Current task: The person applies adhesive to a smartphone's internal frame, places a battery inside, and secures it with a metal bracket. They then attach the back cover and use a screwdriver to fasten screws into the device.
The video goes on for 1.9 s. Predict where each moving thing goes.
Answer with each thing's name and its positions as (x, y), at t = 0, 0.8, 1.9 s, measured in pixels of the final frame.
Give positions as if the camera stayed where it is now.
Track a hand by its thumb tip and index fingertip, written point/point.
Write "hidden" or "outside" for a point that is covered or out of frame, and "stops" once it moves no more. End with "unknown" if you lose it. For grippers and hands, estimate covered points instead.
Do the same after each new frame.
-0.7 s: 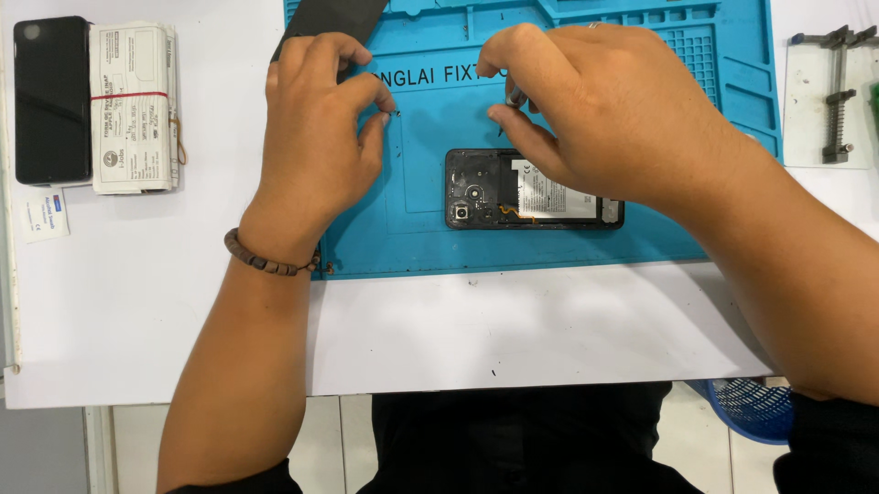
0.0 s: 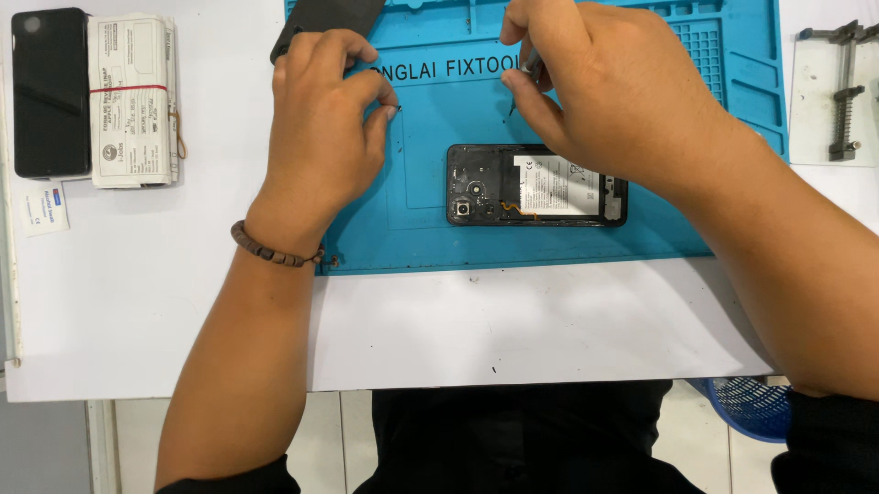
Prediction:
silver precision screwdriver: (530, 66) (545, 34) (507, 90)
tiny black screw: (398, 108) hidden (461, 147)
left hand: (382, 109)/(386, 113) (402, 91)/(396, 74) (412, 106)/(425, 97)
right hand: (515, 75)/(515, 32) (521, 38)/(541, 31) (494, 108)/(501, 63)

